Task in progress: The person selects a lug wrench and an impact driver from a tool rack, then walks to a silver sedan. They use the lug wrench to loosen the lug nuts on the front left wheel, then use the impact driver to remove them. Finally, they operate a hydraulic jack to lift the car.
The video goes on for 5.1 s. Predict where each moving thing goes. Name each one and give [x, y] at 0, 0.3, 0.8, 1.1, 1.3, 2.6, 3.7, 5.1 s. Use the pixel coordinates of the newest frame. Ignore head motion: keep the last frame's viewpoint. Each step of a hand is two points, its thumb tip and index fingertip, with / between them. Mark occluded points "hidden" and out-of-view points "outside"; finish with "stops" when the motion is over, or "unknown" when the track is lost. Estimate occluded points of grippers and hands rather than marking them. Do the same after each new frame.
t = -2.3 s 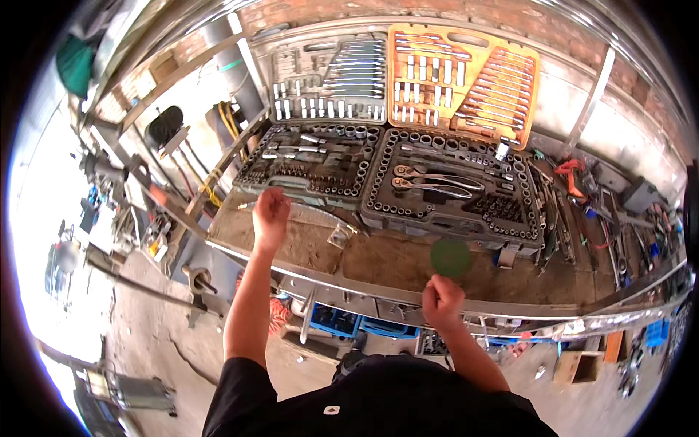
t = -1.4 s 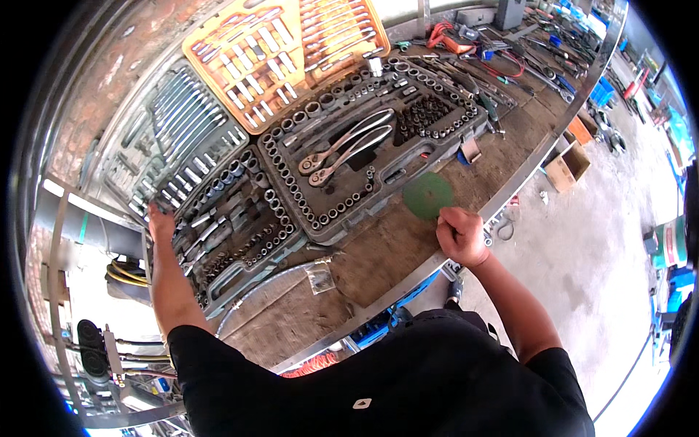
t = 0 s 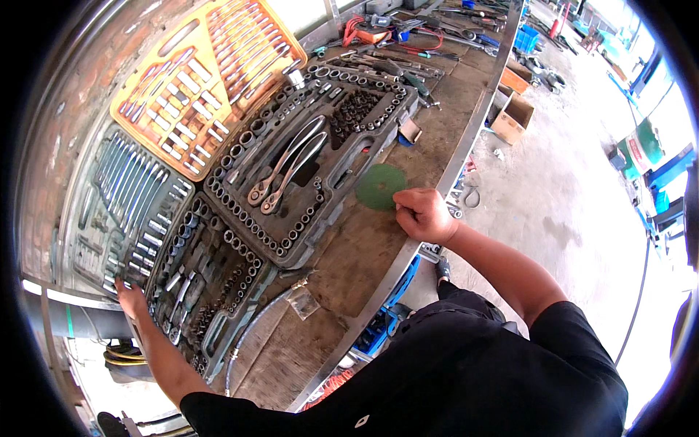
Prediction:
chrome deep socket: hidden [123, 281] [146, 241] [341, 232] hidden hidden [547, 89] [549, 66]
long steel ratchet wrench: hidden hidden hidden hidden [468, 38] [468, 38] [468, 38] [494, 52]
left hand: [129, 285]/[116, 276] [129, 283]/[120, 277] [127, 246]/[114, 241] [239, 189]/[246, 171] [508, 246]/[504, 241] [525, 108]/[532, 116] [518, 109]/[518, 111] [519, 90]/[524, 94]
right hand: [404, 210]/[402, 207] [403, 211]/[398, 207] [394, 219]/[391, 211] [425, 261]/[421, 253] [480, 269]/[474, 266] [525, 132]/[518, 132] [493, 57]/[488, 53] [509, 72]/[504, 74]

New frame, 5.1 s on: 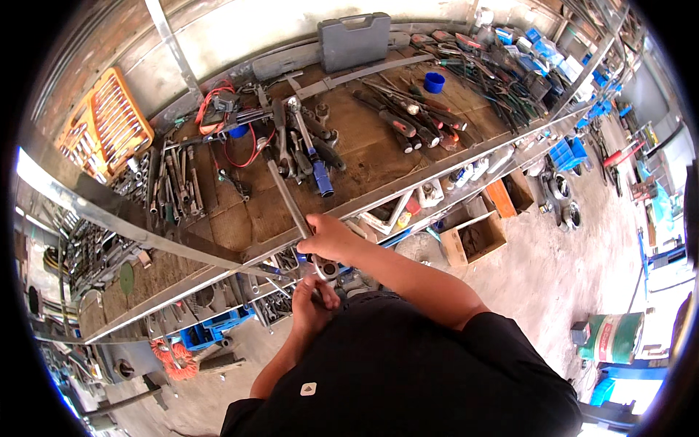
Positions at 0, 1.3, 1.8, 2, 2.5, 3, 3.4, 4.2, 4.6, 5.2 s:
chrome deep socket: [319, 298] [318, 292] [311, 359] [303, 367] hidden hidden hidden hidden hidden hidden
long steel ratchet wrench: [293, 208] [299, 235] stops
shiny chrome L-shaped lug wrench: hidden hidden hidden hidden [187, 239] [187, 239] [187, 239] [187, 239] [185, 236] [182, 275]
left hand: [304, 277]/[322, 283] [301, 279]/[315, 278] [293, 350]/[302, 349] [287, 357]/[295, 358] outside outside [354, 436]/outside [354, 425]/[357, 422] [357, 432]/[360, 432] [328, 432]/[334, 432]
right hand: [303, 247]/[309, 241] [368, 264]/[370, 255] [384, 296]/[382, 286] [372, 305]/[373, 296] [322, 323]/[324, 316] [302, 317]/[305, 312] [289, 309]/[291, 304] [207, 288]/[211, 291] [202, 255]/[207, 255] [200, 304]/[204, 306]

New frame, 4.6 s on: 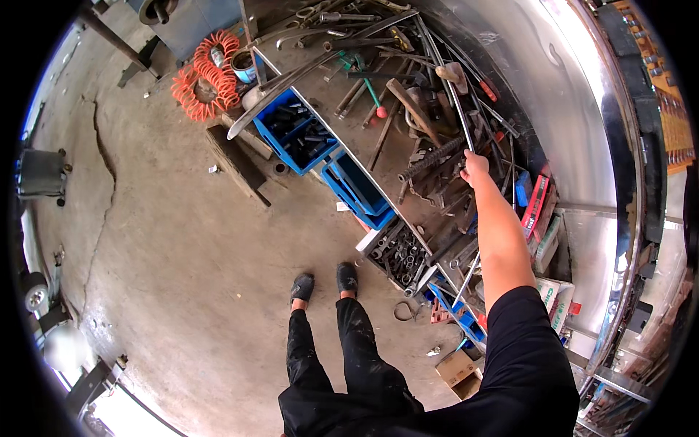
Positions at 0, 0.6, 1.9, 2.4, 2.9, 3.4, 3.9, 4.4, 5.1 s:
shiny chrome L-shaped lug wrench: [453, 93] [466, 142] [324, 384] [376, 42] [398, 68] [398, 68] [398, 68] [398, 68] hidden
dark steel L-shaped lug wrench: hidden hidden hidden hidden [440, 65] [436, 56] [424, 127] [275, 405] [272, 355]
wooden-handled sledgehammer: [452, 76] [452, 76] [452, 76] [452, 76] [452, 76] [453, 70] [430, 72] stops
left hand: [297, 426]/[295, 423] [272, 402]/[274, 403] [302, 378]/[330, 365] [185, 322]/[185, 315] [277, 412]/[280, 415] [271, 413]/[273, 416] [259, 386]/[250, 367] [287, 406]/[304, 379] [257, 370]/[266, 365]
right hand: [466, 150]/[466, 158] [479, 237]/[477, 246] outside [381, 110]/[378, 114] [455, 114]/[458, 124] [446, 93]/[449, 94] [445, 206]/[445, 205] [373, 423]/[367, 415] [392, 419]/[395, 411]

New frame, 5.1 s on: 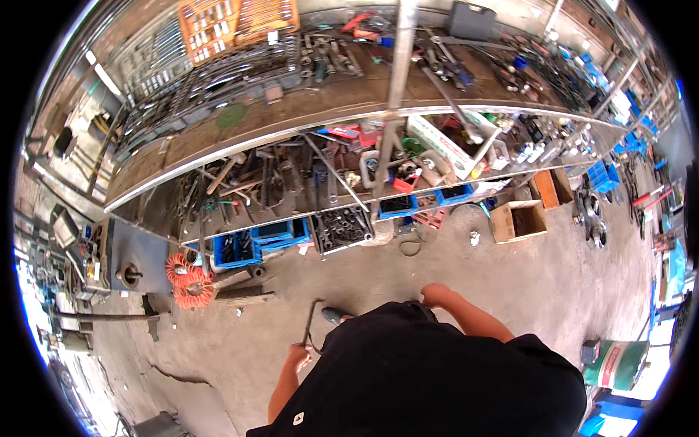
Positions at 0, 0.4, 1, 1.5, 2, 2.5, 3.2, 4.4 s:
dark steel L-shaped lug wrench: [306, 336] [338, 347] [367, 291] [399, 250] [415, 247] [431, 265] [442, 272] [456, 235]
left hand: [308, 352]/[312, 346] [348, 360]/[345, 363] [367, 311]/[365, 310] [397, 269]/[394, 270] [414, 265]/[411, 267] [433, 289]/[428, 287] [444, 291]/[439, 292] [463, 251]/[462, 252]
right hand: [425, 302]/[425, 297] [486, 325]/[487, 325] [480, 333]/[480, 330] [499, 319]/[502, 314] [508, 307]/[508, 308] [526, 308]/[529, 302] [526, 318]/[528, 312] [571, 86]/[573, 84]

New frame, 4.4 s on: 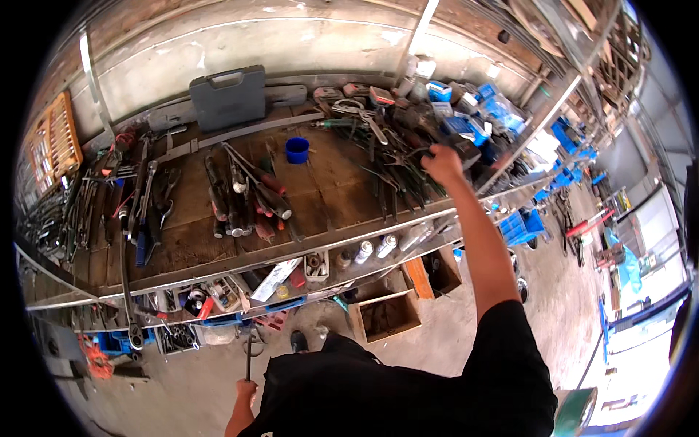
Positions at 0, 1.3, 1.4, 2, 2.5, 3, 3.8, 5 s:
dark steel L-shaped lug wrench: [248, 368] [292, 401] [297, 402] [298, 412] outside outside outside outside
black cordless impact driver: [457, 153] [421, 117] [425, 110] [437, 202] [346, 322] outside outside outside
left hand: [254, 386]/[254, 386] [310, 410]/[311, 411] [313, 412]/[314, 413] [317, 418]/[317, 418] outside outside outside outside
right hand: [422, 159]/[431, 152] [430, 127]/[435, 126] [433, 125]/[438, 122] [435, 243]/[435, 233] [347, 352]/[337, 342] outside outside outside

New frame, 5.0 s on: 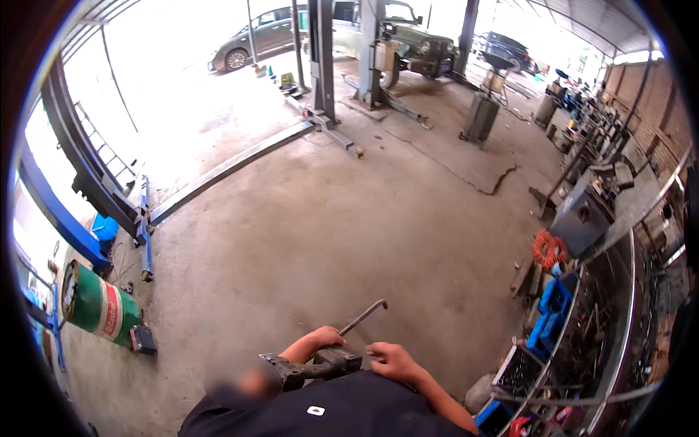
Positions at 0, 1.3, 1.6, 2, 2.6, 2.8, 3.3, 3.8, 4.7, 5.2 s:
dark steel L-shaped lug wrench: [352, 324] [262, 142] [256, 108] [244, 115] [226, 101] [220, 111] [209, 122] [191, 109] [188, 101] [181, 90]
black cordless impact driver: [309, 367] [234, 146] [239, 122] [234, 102] [224, 86] [224, 82] [232, 82] [233, 85] [216, 78] [211, 75]
left hand: [344, 342]/[339, 341] [257, 155]/[259, 157] [256, 114]/[257, 115] [246, 119]/[246, 122] [228, 103]/[228, 104] [221, 113]/[220, 114] [212, 121]/[211, 121] [193, 108]/[192, 108] [189, 99]/[189, 100] [182, 89]/[182, 90]
right hand: [374, 361]/[367, 350] [247, 142]/[231, 147] [252, 118]/[236, 124] [243, 98]/[231, 105] [227, 84]/[222, 88] [228, 79]/[223, 83] [233, 81]/[232, 83] [231, 85]/[234, 86] [215, 79]/[216, 79] [210, 80]/[211, 81]

